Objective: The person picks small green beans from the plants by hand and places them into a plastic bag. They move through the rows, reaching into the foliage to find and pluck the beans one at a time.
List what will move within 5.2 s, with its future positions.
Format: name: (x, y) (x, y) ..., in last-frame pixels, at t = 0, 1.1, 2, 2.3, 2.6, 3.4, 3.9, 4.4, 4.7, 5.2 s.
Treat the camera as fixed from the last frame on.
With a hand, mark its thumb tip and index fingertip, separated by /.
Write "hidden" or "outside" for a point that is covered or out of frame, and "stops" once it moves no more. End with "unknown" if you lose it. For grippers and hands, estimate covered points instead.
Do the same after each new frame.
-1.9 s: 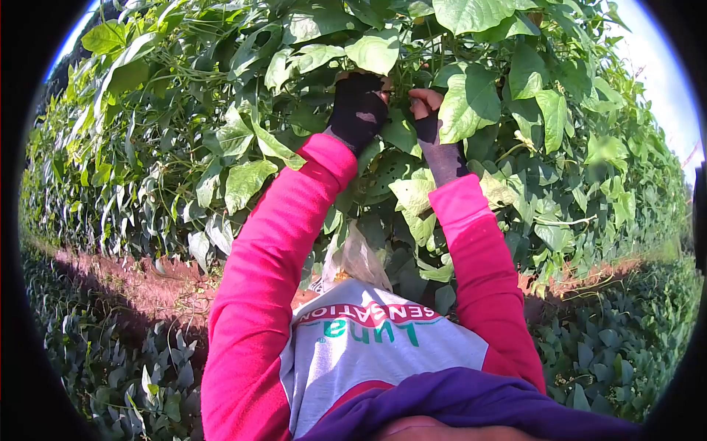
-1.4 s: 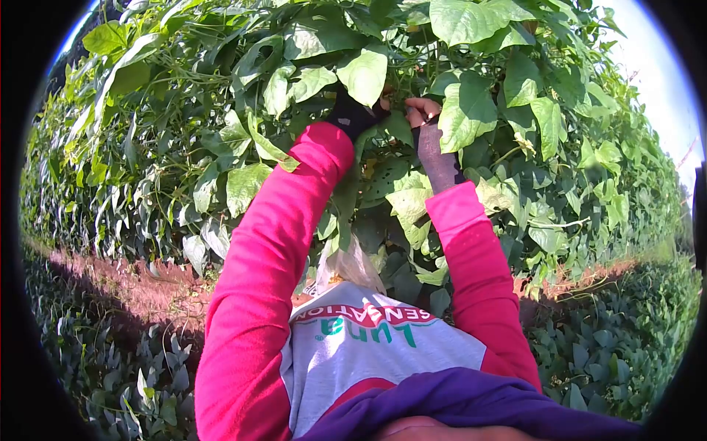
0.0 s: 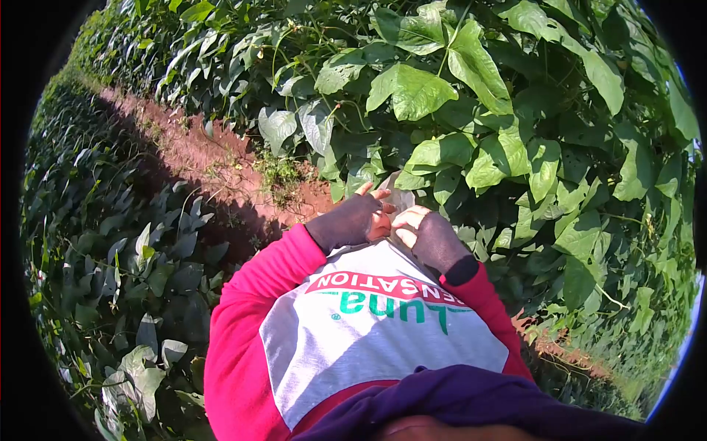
clear plastic bag: (395, 201) (234, 150) (228, 145) (256, 157) (260, 160) (231, 126) (231, 126) (231, 126) (205, 118) (194, 124)
left hand: (386, 229)/(389, 225) (241, 86)/(251, 76) (234, 120)/(241, 117) (247, 167)/(260, 164) (255, 163)/(267, 166) outside (235, 9)/(241, 4) (199, 88)/(202, 87) (195, 124)/(197, 124) (180, 125)/(183, 124)
right hand: (401, 229)/(400, 224) (246, 59)/(283, 38) (247, 162)/(250, 158) (257, 128)/(260, 124) (290, 73)/(292, 69) (292, 31)/(292, 24) (238, 45)/(234, 38) (227, 37)/(228, 30) (220, 76)/(226, 70) (252, 19)/(272, 1)

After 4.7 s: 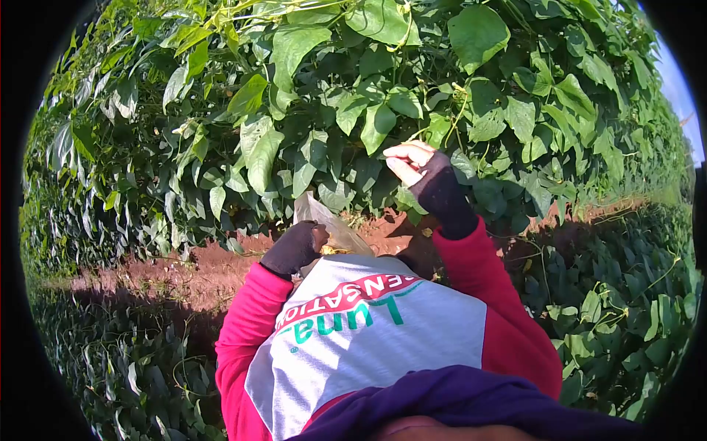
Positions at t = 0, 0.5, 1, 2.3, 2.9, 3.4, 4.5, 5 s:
clear plastic bag: (329, 227) (311, 244) (295, 242) stops
left hand: (329, 240)/(325, 239) (310, 254)/(308, 251) (261, 229)/(252, 204) (135, 403)/(149, 399) (194, 379)/(212, 385) (192, 425)/(221, 419) unknown
right hand: (391, 165)/(388, 156) (384, 86)/(392, 60) (368, 220)/(362, 206) (310, 418)/(258, 417) (300, 398)/(275, 382) (302, 399)/(277, 402) (185, 386)/(158, 385) (219, 428)/(200, 433)

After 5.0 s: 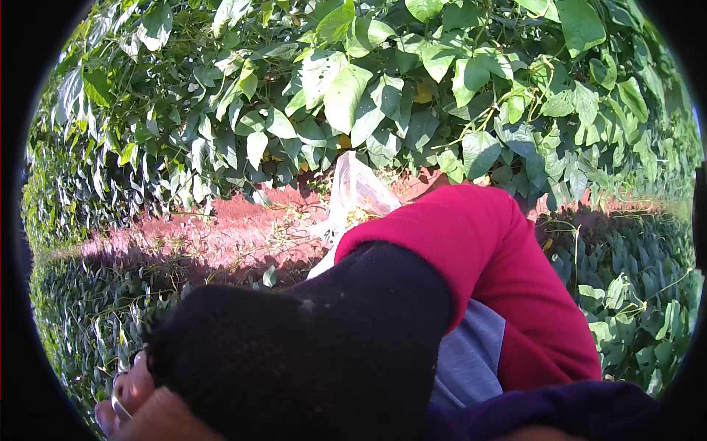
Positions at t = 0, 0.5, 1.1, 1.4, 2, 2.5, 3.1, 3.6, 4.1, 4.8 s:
right hand: outside outside (522, 426)/(516, 424) (588, 372)/(542, 366) (521, 241)/(459, 228) (295, 26)/(314, 5) (311, 23)/(318, 12) (301, 39)/(319, 26) (277, 88)/(284, 74) (342, 173)/(343, 165)

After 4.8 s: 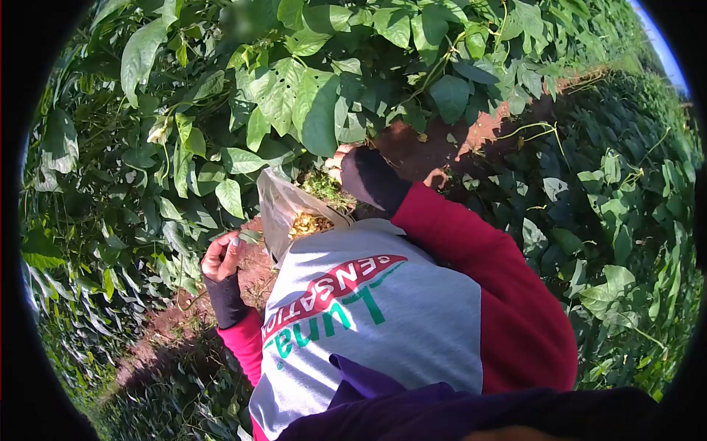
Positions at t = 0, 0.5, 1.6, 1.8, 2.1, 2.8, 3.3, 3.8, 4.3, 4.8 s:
left hand: (234, 241)/(235, 234) (240, 236)/(239, 228) (421, 90)/(434, 83) (419, 66)/(429, 54) (423, 68)/(431, 59) (385, 118)/(384, 118) (198, 276)/(195, 264) (156, 345)/(151, 337) (158, 378)/(154, 373) (147, 388)/(144, 382)
right hand: (333, 178)/(329, 169) (342, 156)/(339, 152) (452, 57)/(468, 54) (447, 46)/(458, 46) (453, 52)/(461, 49) (349, 196)/(342, 191) (274, 232)/(259, 230) (105, 275)/(99, 266) (101, 259)/(97, 255) (96, 273)/(94, 268)

